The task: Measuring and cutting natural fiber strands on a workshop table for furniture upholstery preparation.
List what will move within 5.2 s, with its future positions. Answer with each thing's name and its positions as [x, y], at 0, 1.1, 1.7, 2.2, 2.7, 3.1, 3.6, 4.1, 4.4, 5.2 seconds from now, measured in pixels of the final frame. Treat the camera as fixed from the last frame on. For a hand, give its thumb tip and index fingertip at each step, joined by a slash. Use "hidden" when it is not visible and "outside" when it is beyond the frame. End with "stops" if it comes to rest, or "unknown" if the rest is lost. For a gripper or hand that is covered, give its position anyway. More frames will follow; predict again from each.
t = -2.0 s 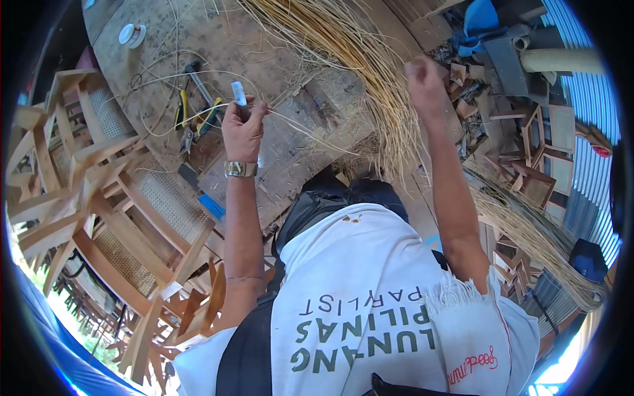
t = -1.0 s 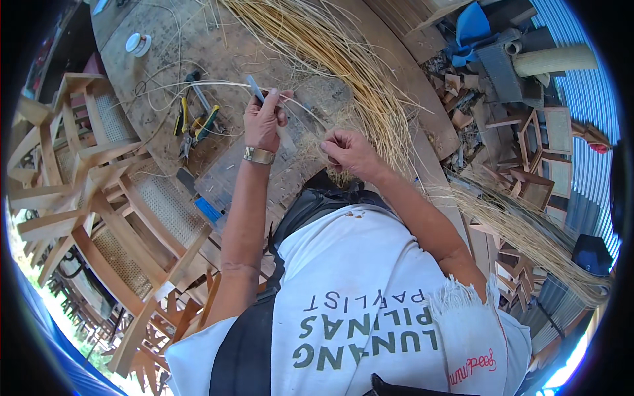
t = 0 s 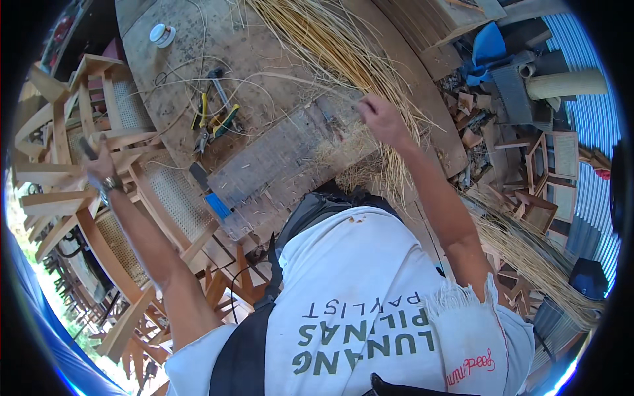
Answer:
knife with white handle: [91, 154] [283, 82] [266, 96] [322, 127] [325, 130] [331, 127] [343, 131] [320, 130] [329, 127] [329, 128]
long thin rattan strand: [297, 80] [307, 88] [296, 83] [304, 93] [349, 152] [321, 110] [361, 146] [350, 161] [324, 111] [319, 106]
left hand: [106, 134]/[95, 152] [296, 70]/[293, 73] [272, 94]/[274, 101] [323, 127]/[314, 129] [325, 133]/[316, 132] [328, 132]/[319, 133] [338, 134]/[329, 136] [323, 135]/[314, 135] [329, 132]/[319, 131] [328, 132]/[319, 132]
right hand: [362, 106]/[362, 107] [343, 132]/[348, 133] [342, 135]/[343, 142] [345, 143]/[347, 152] [383, 210]/[385, 212] [345, 145]/[345, 154] [370, 164]/[365, 167] [385, 220]/[392, 208] [353, 154]/[353, 156] [350, 155]/[348, 158]

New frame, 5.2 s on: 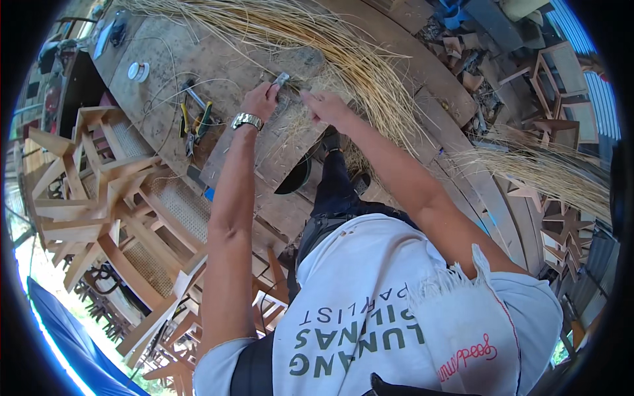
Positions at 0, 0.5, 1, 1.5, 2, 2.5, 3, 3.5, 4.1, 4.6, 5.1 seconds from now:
knife with white handle: [277, 83] [277, 81] [277, 80] [275, 90] [274, 86] [273, 83] [274, 86] [270, 104] [281, 78] [284, 85] [399, 99]
long thin rattan strand: [258, 65] [329, 116] [258, 59] [315, 109] [257, 61] [310, 103] [307, 104] [418, 205] hidden hidden [482, 139]
right hand: [303, 99]/[309, 106] [417, 196]/[421, 198] [306, 94]/[313, 107] [367, 169]/[375, 152] [305, 91]/[309, 107] [379, 169]/[388, 156] [338, 128]/[342, 134] [449, 245]/[450, 247] [430, 266]/[427, 267] [459, 223]/[455, 220] [496, 141]/[493, 138]

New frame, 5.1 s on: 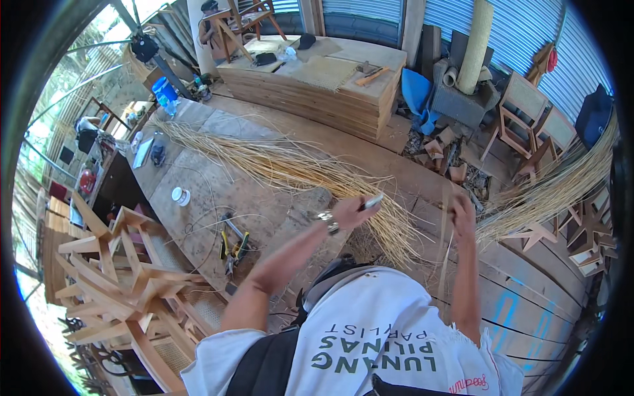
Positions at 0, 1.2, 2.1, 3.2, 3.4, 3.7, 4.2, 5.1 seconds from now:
knife with white handle: [367, 205] [85, 45] [258, 196] [267, 210] [281, 208] [290, 207] [293, 212] [293, 212]
long thin rattan strand: [445, 213] [255, 182] [276, 198] [258, 187] [263, 191] [268, 192] [345, 240] [337, 238]
left hand: [374, 211]/[369, 210] [94, 53]/[92, 42] [268, 190]/[267, 191] [265, 211]/[268, 218] [279, 209]/[279, 215] [288, 209]/[285, 214] [293, 215]/[290, 219] [293, 214]/[290, 218]
right hand: [456, 208]/[453, 208] [400, 254]/[404, 255] [287, 201]/[289, 205] [298, 211]/[302, 214] [301, 216]/[305, 220] [305, 214]/[311, 219] [431, 288]/[434, 289] [424, 286]/[425, 282]

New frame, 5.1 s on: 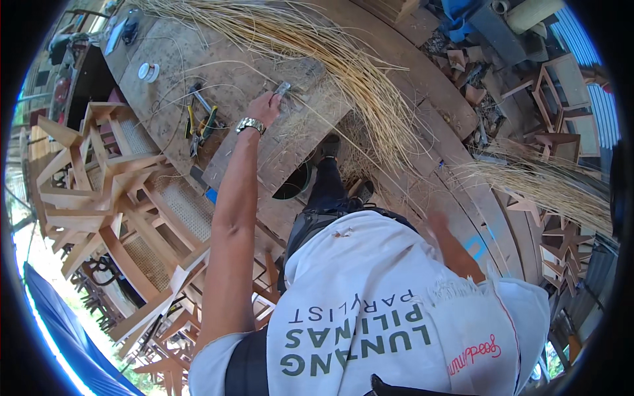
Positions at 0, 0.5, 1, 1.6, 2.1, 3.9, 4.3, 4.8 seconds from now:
long thin rattan strand: [332, 127] [265, 76] [313, 114] [269, 74] [262, 76] [437, 215] [426, 212] [442, 176]
left hand: [280, 96]/[275, 100] [281, 96]/[276, 102] [279, 96]/[274, 102] [281, 95]/[276, 100] [278, 94]/[273, 100] [275, 96]/[268, 101] [276, 88]/[285, 65] [272, 82]/[281, 69]
right hand: [421, 211]/[423, 206] [307, 109]/[322, 103] [358, 149]/[361, 151] [308, 109]/[313, 114] [410, 211]/[415, 209] [467, 259]/[469, 259] [446, 254]/[447, 255] [453, 209]/[453, 211]

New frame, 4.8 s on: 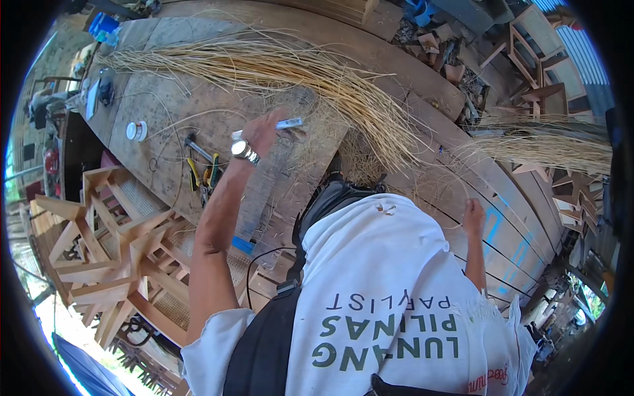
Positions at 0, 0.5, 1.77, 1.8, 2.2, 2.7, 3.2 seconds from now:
knife with white handle: [278, 126] [428, 141] [240, 146] [240, 145] [227, 130] [223, 117] [222, 131]
long thin rattan strand: [451, 173] [456, 143] [230, 110] [228, 112] [248, 121] [244, 107] [240, 106]
left hand: [273, 125]/[279, 110] [442, 143]/[433, 152] [236, 127]/[242, 121] [241, 128]/[248, 125] [230, 114]/[235, 115] [225, 99]/[227, 99] [221, 109]/[227, 114]
right hand: [467, 201]/[468, 203] [469, 163]/[468, 155] [263, 122]/[264, 123] [264, 128]/[265, 126] [278, 132]/[278, 135] [288, 121]/[292, 122] [292, 129]/[295, 130]

